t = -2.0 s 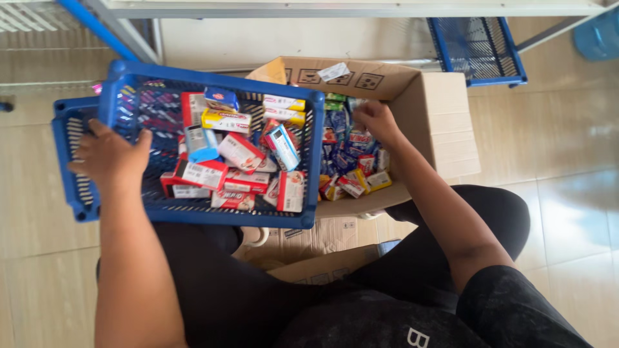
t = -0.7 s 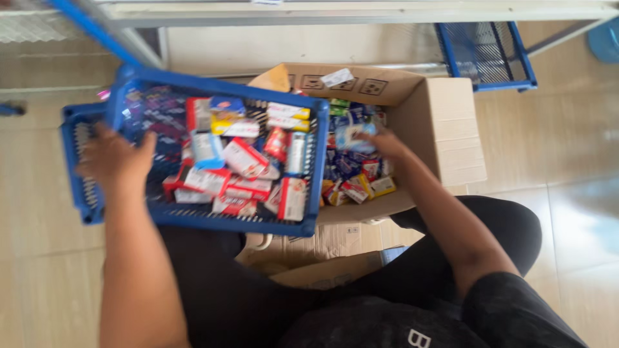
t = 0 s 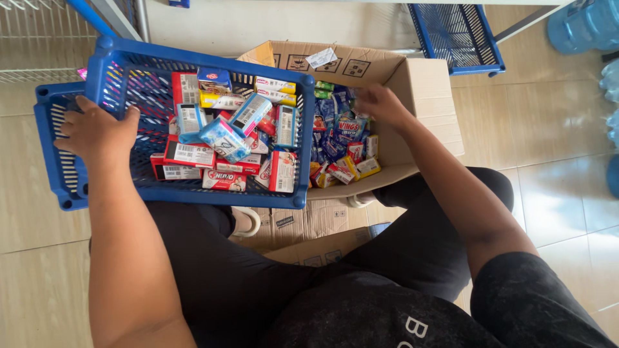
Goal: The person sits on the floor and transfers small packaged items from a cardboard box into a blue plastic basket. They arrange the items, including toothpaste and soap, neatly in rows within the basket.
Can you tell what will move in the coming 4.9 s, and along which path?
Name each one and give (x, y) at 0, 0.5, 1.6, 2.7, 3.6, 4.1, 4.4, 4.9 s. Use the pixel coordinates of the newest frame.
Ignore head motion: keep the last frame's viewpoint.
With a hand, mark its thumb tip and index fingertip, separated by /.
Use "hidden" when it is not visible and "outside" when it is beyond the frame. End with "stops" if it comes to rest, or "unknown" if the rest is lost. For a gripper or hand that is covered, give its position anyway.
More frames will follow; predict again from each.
blue plastic basket: (198, 126) hidden (201, 128) (204, 134) (234, 137) (343, 150) (335, 167) (316, 159)
light blue Zen soap box: (225, 138) hidden (222, 157) (226, 148) (252, 140) (357, 149) (343, 164) (328, 160)
light blue soap box: (191, 122) hidden (190, 133) (192, 130) (219, 131) (329, 145) (316, 163) (293, 159)
light blue soap box with pink stripe: (251, 113) hidden (252, 124) (252, 123) (277, 118) (381, 126) (362, 140) (342, 132)
yellow soap box: hidden hidden hidden hidden (293, 149) (396, 157) (380, 167) (366, 160)
right hand: (355, 105)/(356, 98) (360, 143)/(360, 129) (342, 180)/(345, 160) (312, 146)/(306, 123) (325, 166)/(327, 162) (418, 166)/(419, 158) (408, 169)/(408, 161) (394, 161)/(393, 154)

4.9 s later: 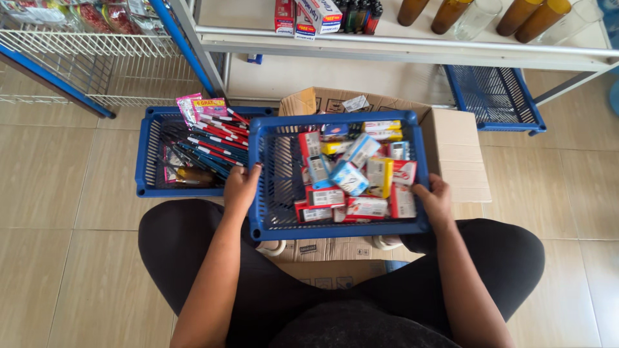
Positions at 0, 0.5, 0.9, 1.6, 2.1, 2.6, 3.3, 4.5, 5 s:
blue plastic basket: (339, 176) (322, 182) (351, 185) (392, 184) (392, 197) (395, 196) (403, 191) stops
light blue Zen soap box: (349, 178) (332, 183) (363, 187) (407, 188) (410, 200) (411, 196) (465, 181) (400, 197) (362, 156)
light blue soap box: (318, 171) (305, 176) (337, 177) (383, 174) (382, 193) (385, 192) (388, 192) (386, 189) (359, 145)
light blue soap box with pink stripe: (361, 151) (346, 159) (379, 164) (426, 166) (423, 175) stops
yellow soap box: (380, 177) (362, 184) (394, 190) (439, 193) (442, 201) stops
red and white soap box: hidden hidden hidden (381, 201) (386, 218) (389, 223) stops
left hand: (259, 166)/(251, 176) (251, 160)/(245, 169) (291, 164)/(280, 167) (335, 159)/(324, 160) (329, 193)/(313, 190) (334, 185)/(315, 172) (360, 193)/(389, 177) (390, 203)/(386, 180) (357, 165)/(358, 140)
right hand: (413, 187)/(413, 182) (393, 196)/(394, 193) (424, 202)/(425, 200) (465, 207)/(468, 209) (475, 207)/(485, 193) (409, 209)/(422, 190) (465, 192)/(471, 168) (402, 200)/(405, 175) (399, 200)/(401, 177)

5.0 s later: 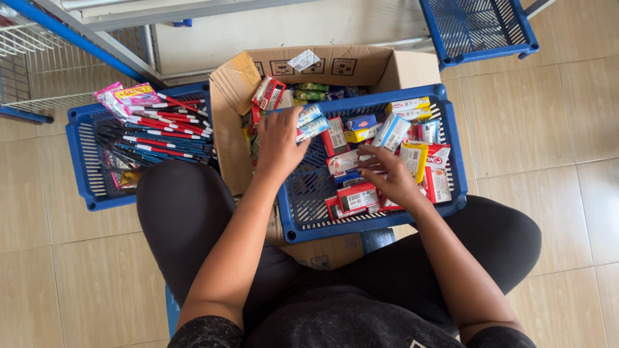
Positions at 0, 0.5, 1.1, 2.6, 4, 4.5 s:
blue plastic basket: (366, 162) (366, 162) (366, 162) (357, 174) stops
light blue Zen soap box: (311, 129) (310, 136) (306, 136) (302, 147) stops
light blue soap box: (308, 115) (308, 125) (303, 124) (300, 137) stops
dark blue soap box: (348, 177) (347, 178) (353, 176) (312, 159) (306, 157) (306, 157)
red and white soap box: (342, 162) (342, 162) (342, 162) hidden hidden (337, 175)
left hand: (309, 140)/(302, 110) (300, 144)/(300, 121) (303, 143)/(282, 106) (299, 144)/(278, 120) (303, 162)/(279, 121) (303, 164)/(280, 124)
right hand: (362, 173)/(360, 146) (360, 175)/(356, 152) (367, 165)/(362, 150) (325, 148)/(327, 151) (331, 164)/(353, 147) (355, 157)/(354, 167)

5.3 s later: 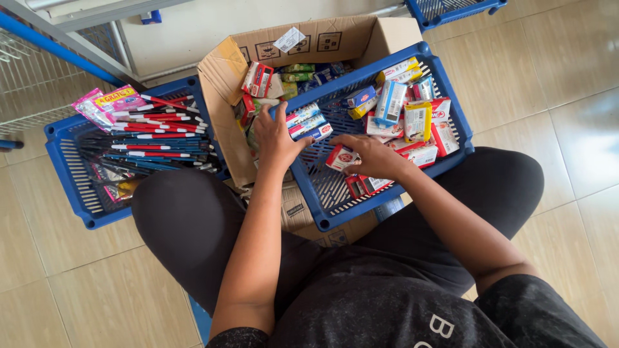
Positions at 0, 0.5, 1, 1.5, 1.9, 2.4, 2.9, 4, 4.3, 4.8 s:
red and white soap box: (342, 158) (308, 147) (315, 145) stops
red and white soap box: (358, 160) (358, 160) (358, 160) (347, 156) (337, 156) (337, 165) (322, 153) stops
red and white soap box: (356, 187) (356, 187) (356, 187) (356, 187) (356, 187) (356, 187) (356, 187) (344, 169) (351, 159) (344, 162)
red and white soap box: (378, 181) (378, 181) (378, 181) (378, 181) (378, 181) (378, 181) (378, 181) (357, 172) (360, 165) (358, 170)
left hand: (310, 141)/(284, 103) (305, 134)/(284, 103) (307, 154)/(283, 105) (307, 153)/(284, 106) (307, 153)/(284, 106) (306, 154)/(284, 106) (311, 162)/(285, 103) stops
right hand: (344, 172)/(333, 141) (319, 149)/(311, 142) (347, 140)/(345, 136) (349, 161)/(350, 147) (340, 148)/(342, 134) (345, 162)/(341, 146) (330, 158)/(337, 142) (355, 183)/(361, 160) (350, 172)/(367, 149) (367, 163)/(332, 135)

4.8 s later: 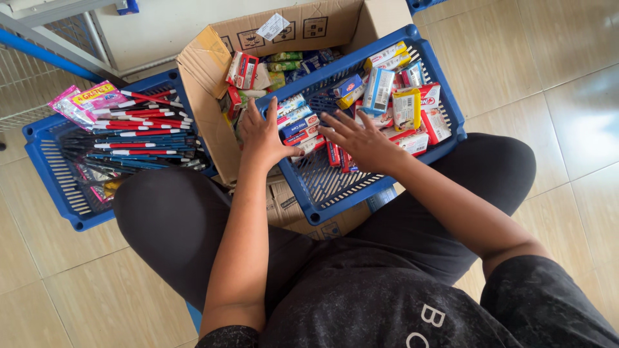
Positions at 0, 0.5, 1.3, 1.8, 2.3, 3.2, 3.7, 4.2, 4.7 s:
red and white soap box: (334, 153) (337, 158) (323, 158) (326, 156) (322, 159) (314, 153) stops
red and white soap box: (348, 160) (349, 162) (331, 146) (328, 166) (335, 182) (335, 182) (333, 185) (338, 177) (332, 174)
right hand: (358, 152)/(321, 125) (358, 167)/(337, 144) (337, 170)/(336, 135) (330, 168)/(324, 146) (339, 156)/(332, 145) (322, 159)/(325, 145) (339, 190)/(334, 170) (350, 180)/(345, 167) (343, 178)/(336, 163)

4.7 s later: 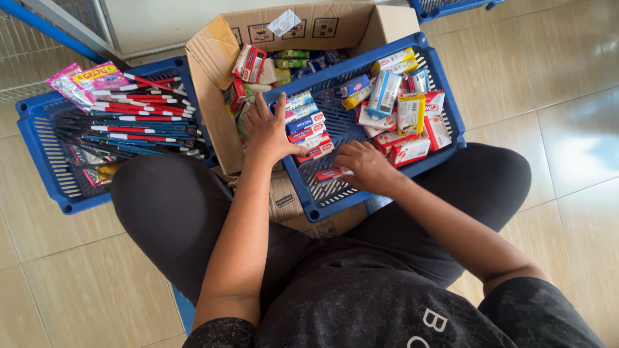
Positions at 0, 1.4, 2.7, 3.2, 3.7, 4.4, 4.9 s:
light blue Zen soap box: (302, 110) (300, 105) (287, 108) (288, 111) (295, 98) (415, 136) (424, 127)
light blue soap box: (299, 100) (296, 95) (283, 100) (284, 104) (291, 88) (413, 126) (422, 119)
red and white soap box: (333, 174) (311, 158) (324, 174) stops
left hand: (306, 156)/(280, 93) (274, 85)/(262, 85) (264, 78)/(268, 80) (263, 79)/(266, 83) (260, 84)/(263, 86) (268, 90)/(264, 86) (273, 93)/(268, 89)
right hand: (341, 179)/(336, 164) (306, 177)/(292, 122) (297, 116)/(288, 95) (299, 123)/(283, 98) (302, 113)/(293, 78) (407, 148)/(414, 108) (336, 194)/(304, 151)

